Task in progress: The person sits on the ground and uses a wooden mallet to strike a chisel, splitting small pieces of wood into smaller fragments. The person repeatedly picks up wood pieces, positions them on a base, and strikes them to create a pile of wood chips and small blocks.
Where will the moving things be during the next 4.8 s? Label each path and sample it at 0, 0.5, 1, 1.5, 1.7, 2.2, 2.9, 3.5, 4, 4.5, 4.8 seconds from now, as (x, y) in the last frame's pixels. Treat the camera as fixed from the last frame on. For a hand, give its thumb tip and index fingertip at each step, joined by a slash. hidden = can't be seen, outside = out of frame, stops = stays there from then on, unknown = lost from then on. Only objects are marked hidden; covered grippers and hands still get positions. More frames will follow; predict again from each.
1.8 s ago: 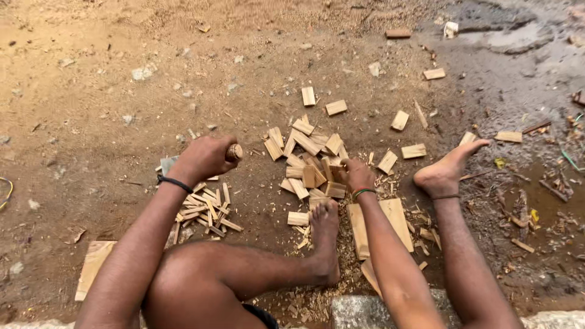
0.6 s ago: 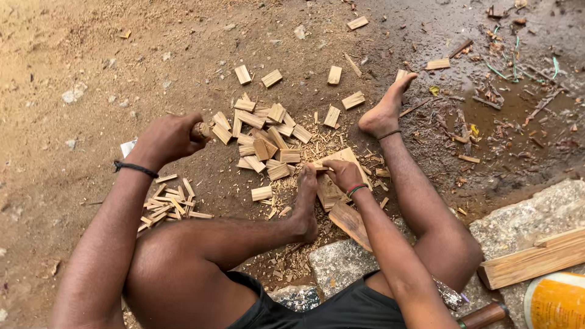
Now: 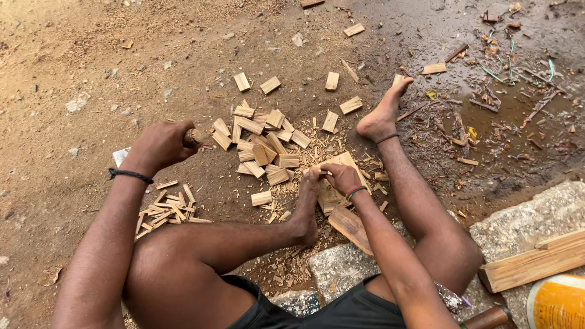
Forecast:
wooden-handled chisel: (194, 137) (236, 121) (362, 139) (346, 149) (351, 155) (332, 144) (340, 145) (351, 155) (347, 161) (344, 165) (342, 167)
wooden mallet: (350, 228) (350, 228) (369, 237) (372, 237) (372, 239) (377, 245) outside outside (369, 165) (369, 167) (399, 159)
left hand: (197, 146)/(188, 135) (249, 133)/(241, 116) (380, 151)/(374, 139) (362, 157)/(354, 150) (367, 162)/(359, 157) (350, 145)/(341, 143) (358, 153)/(349, 150) (367, 163)/(358, 159) (356, 165)/(356, 158) (358, 177)/(358, 161) (354, 179)/(349, 172)
right hand: (325, 176)/(323, 166) (346, 211)/(353, 187) (388, 281)/(390, 231) (394, 280)/(396, 229) (395, 279)/(397, 229) (407, 285)/(411, 237) (484, 287)/(507, 264) (484, 215)/(579, 219) (389, 190)/(415, 155) (408, 185)/(412, 160) (408, 197)/(457, 167)

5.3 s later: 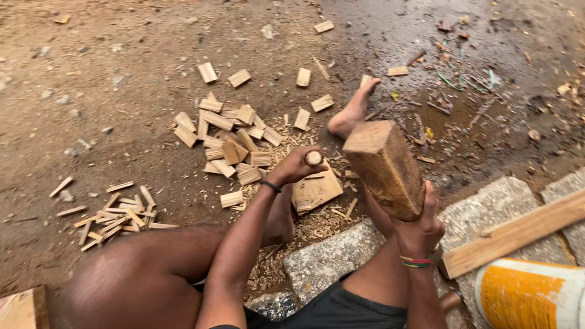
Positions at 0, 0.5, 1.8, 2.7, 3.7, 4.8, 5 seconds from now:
wooden-handled chisel: (314, 158) (316, 158) (312, 153) hidden (308, 159) (302, 168) (297, 165)
wooden mallet: (387, 171) (384, 170) (365, 143) (324, 170) (371, 154) (339, 154) (356, 189)
left hand: (328, 169)/(317, 163) (331, 168)/(321, 162) (324, 163)/(316, 157) (317, 173)/(313, 163) (323, 168)/(314, 164) (312, 179)/(314, 164) (308, 174)/(306, 167)
right hand: (388, 207)/(430, 183) (385, 202)/(430, 181) (373, 177)/(418, 150) (359, 188)/(361, 164) (370, 189)/(412, 164) (367, 191)/(382, 154) (381, 225)/(397, 192)

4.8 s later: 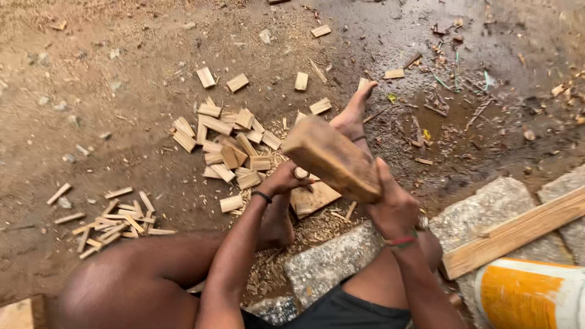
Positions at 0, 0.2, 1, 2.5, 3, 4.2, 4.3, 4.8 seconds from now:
wooden-handled chisel: (301, 173) (296, 170) (266, 146) (296, 160) (302, 161) (308, 164) (313, 168) (307, 159)
wooden mallet: (336, 160) (355, 193) (346, 234) (346, 234) (346, 234) (338, 236) (338, 237) (388, 193)
left hand: (312, 183)/(313, 169) (307, 179)/(305, 172) (286, 144)/(278, 146) (313, 157)/(305, 157) (321, 166)/(310, 162) (323, 168)/(315, 164) (326, 176)/(316, 173) (321, 165)/(312, 162)
right hand: (366, 194)/(381, 157) (382, 228)/(396, 195) (301, 180)/(299, 168) (343, 160)/(347, 153) (381, 182)/(386, 174) (367, 268)/(360, 224) (366, 267)/(361, 224) (389, 244)/(415, 195)

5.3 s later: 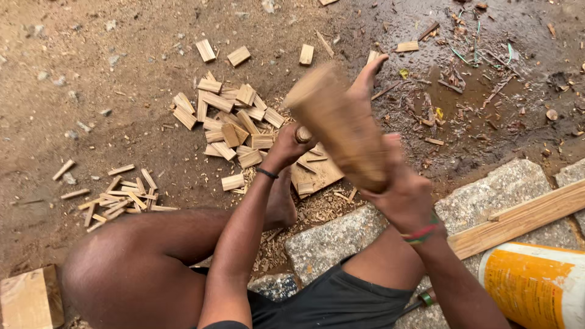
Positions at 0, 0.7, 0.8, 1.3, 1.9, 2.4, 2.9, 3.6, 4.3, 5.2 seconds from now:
wooden-handled chisel: (303, 134) (300, 137) (299, 137) (296, 139) (311, 123) (206, 105) (171, 126) (125, 116) (114, 111) (106, 109)
wooden mallet: (343, 133) (318, 145) (326, 142) (360, 212) (328, 221) (307, 213) stops
left hand: (316, 141)/(312, 128) (308, 153)/(306, 141) (307, 150)/(306, 135) (315, 142)/(304, 140) (325, 130)/(311, 117) (201, 99)/(199, 97) (169, 131)/(163, 120) (146, 114)/(130, 105) (136, 110)/(119, 102) (135, 111)/(114, 102)
right hand: (355, 187)/(388, 133) (343, 192)/(352, 140) (344, 190)/(364, 138) (364, 261)/(398, 221) (353, 255)/(357, 235) (311, 173)/(311, 145) (307, 165)/(308, 153) (218, 147)/(219, 132) (257, 164)/(258, 161) (262, 159)/(262, 159)

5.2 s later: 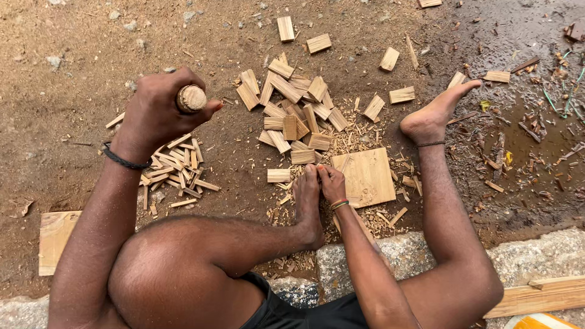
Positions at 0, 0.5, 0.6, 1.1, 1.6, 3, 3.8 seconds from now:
wooden-handled chisel: (191, 99) (193, 102) (192, 102) (194, 99) (201, 103) (249, 101) (258, 107)
small wood block: (320, 142) (320, 142) (320, 142) (320, 142) (318, 150) (340, 161) (343, 161)
left hand: (219, 107)/(201, 93) (220, 111)/(203, 97) (218, 110)/(200, 95) (219, 106)/(203, 93) (228, 114)/(212, 102) (269, 114)/(256, 100) (274, 119)/(258, 103)
right hand: (318, 168)/(317, 167) (333, 165)/(329, 165) (350, 161)/(347, 166) (341, 165)/(348, 170) (287, 152)/(292, 142) (353, 174)/(356, 167) (355, 174)/(355, 163)

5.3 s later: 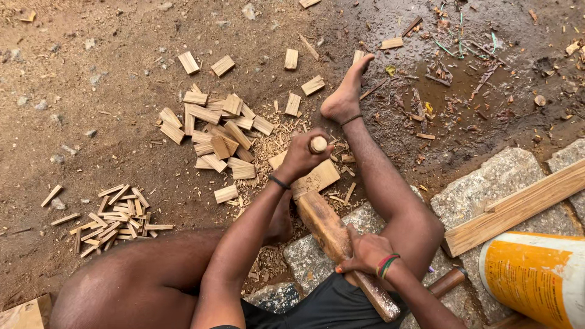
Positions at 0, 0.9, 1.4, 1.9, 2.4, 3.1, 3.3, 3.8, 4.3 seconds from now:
wooden-handled chisel: (318, 144) (308, 141) (311, 146) hidden hidden (303, 149) (305, 143) (310, 151) (311, 143)
wooden mallet: (327, 228) (395, 221) (497, 196) (331, 165) (337, 157) (380, 168) (405, 170) (406, 170) (422, 169)
left hand: (333, 149)/(327, 145) (326, 153)/(315, 144) (328, 154)/(318, 149) (326, 159)/(321, 147) (324, 168)/(321, 159) (323, 157)/(314, 151) (325, 152)/(315, 145) (329, 158)/(318, 154) (327, 151)/(320, 147)
right hand: (341, 271)/(353, 225) (405, 281)/(397, 257) (418, 240)/(427, 232) (372, 193)/(375, 157) (367, 200)/(380, 172) (374, 219)/(417, 186) (380, 222)/(422, 193) (378, 222)/(420, 195) (381, 219)/(421, 198)

